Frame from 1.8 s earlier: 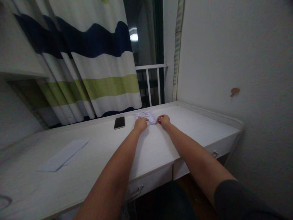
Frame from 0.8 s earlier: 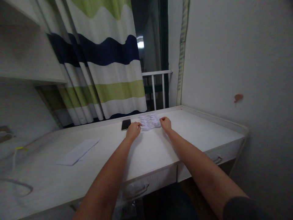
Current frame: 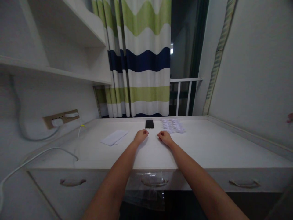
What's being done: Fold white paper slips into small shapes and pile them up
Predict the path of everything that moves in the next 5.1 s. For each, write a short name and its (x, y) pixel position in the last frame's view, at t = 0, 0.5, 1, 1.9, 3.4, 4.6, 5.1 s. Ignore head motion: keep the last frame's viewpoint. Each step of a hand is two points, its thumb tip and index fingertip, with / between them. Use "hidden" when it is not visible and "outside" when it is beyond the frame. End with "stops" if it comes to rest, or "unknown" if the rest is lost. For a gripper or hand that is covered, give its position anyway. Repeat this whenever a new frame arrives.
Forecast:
white paper slip: (114, 137) (118, 135) (119, 135) (154, 131) (155, 134) stops
left hand: (147, 133)/(149, 134) (119, 136)/(116, 136) (117, 136)/(117, 136) (149, 126)/(155, 128) (152, 132)/(151, 129) (156, 134)/(154, 134) (156, 134)/(152, 135)
right hand: (158, 135)/(158, 137) (158, 135)/(158, 137) (158, 135)/(158, 137) (156, 132)/(159, 133) stops

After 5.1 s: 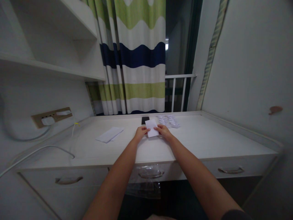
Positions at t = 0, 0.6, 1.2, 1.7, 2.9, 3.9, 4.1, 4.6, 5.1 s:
left hand: (152, 130)/(148, 131) (151, 129)/(150, 130) (150, 128)/(148, 130) (148, 128)/(146, 130) (146, 126)/(146, 129) (147, 126)/(146, 128) (148, 127)/(146, 129) (149, 129)/(148, 130) (150, 130)/(148, 131)

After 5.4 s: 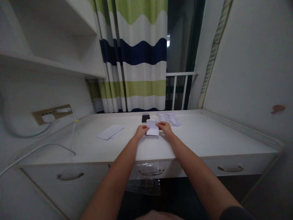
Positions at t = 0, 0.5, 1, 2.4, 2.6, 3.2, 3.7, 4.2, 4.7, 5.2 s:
white paper slip: (152, 128) (153, 128) (153, 130) (151, 132) (150, 131) (147, 127) (149, 128) (151, 130) (152, 134) (151, 132)
right hand: (155, 124)/(157, 124) (155, 124)/(157, 123) (155, 123)/(158, 123) (154, 126)/(156, 127) (153, 127)/(156, 129) (151, 130)/(153, 130) (152, 129)/(154, 127) (155, 128)/(153, 128) (151, 130)/(151, 127) (152, 128)/(152, 127)

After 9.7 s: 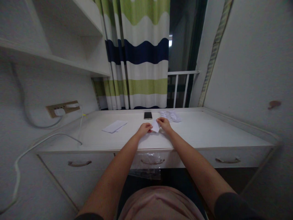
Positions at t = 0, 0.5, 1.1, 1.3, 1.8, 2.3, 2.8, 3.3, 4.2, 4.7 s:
white paper slip: (155, 126) (155, 125) (153, 124) (153, 124) (153, 125) (153, 125) (152, 126) (152, 127) (149, 127) (148, 128)
left hand: (154, 127)/(152, 128) (154, 126)/(152, 127) (151, 126)/(150, 124) (151, 127)/(150, 124) (154, 124)/(151, 124) (153, 124)/(151, 124) (149, 126)/(150, 121) (150, 125)/(150, 122) (148, 122)/(148, 123) (147, 122)/(147, 123)

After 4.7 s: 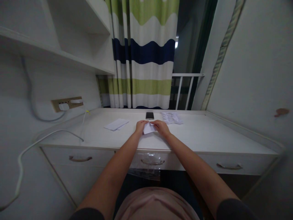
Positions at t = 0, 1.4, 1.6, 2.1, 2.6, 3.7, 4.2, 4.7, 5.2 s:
left hand: (149, 122)/(148, 123) (150, 120)/(149, 120) (152, 121)/(150, 120) (153, 126)/(151, 121) (154, 127)/(152, 122) (154, 129)/(154, 123) (153, 127)/(152, 122) stops
right hand: (154, 126)/(149, 123) (151, 126)/(152, 124) (153, 124)/(154, 122) (153, 124)/(155, 122) (155, 122)/(156, 123) stops

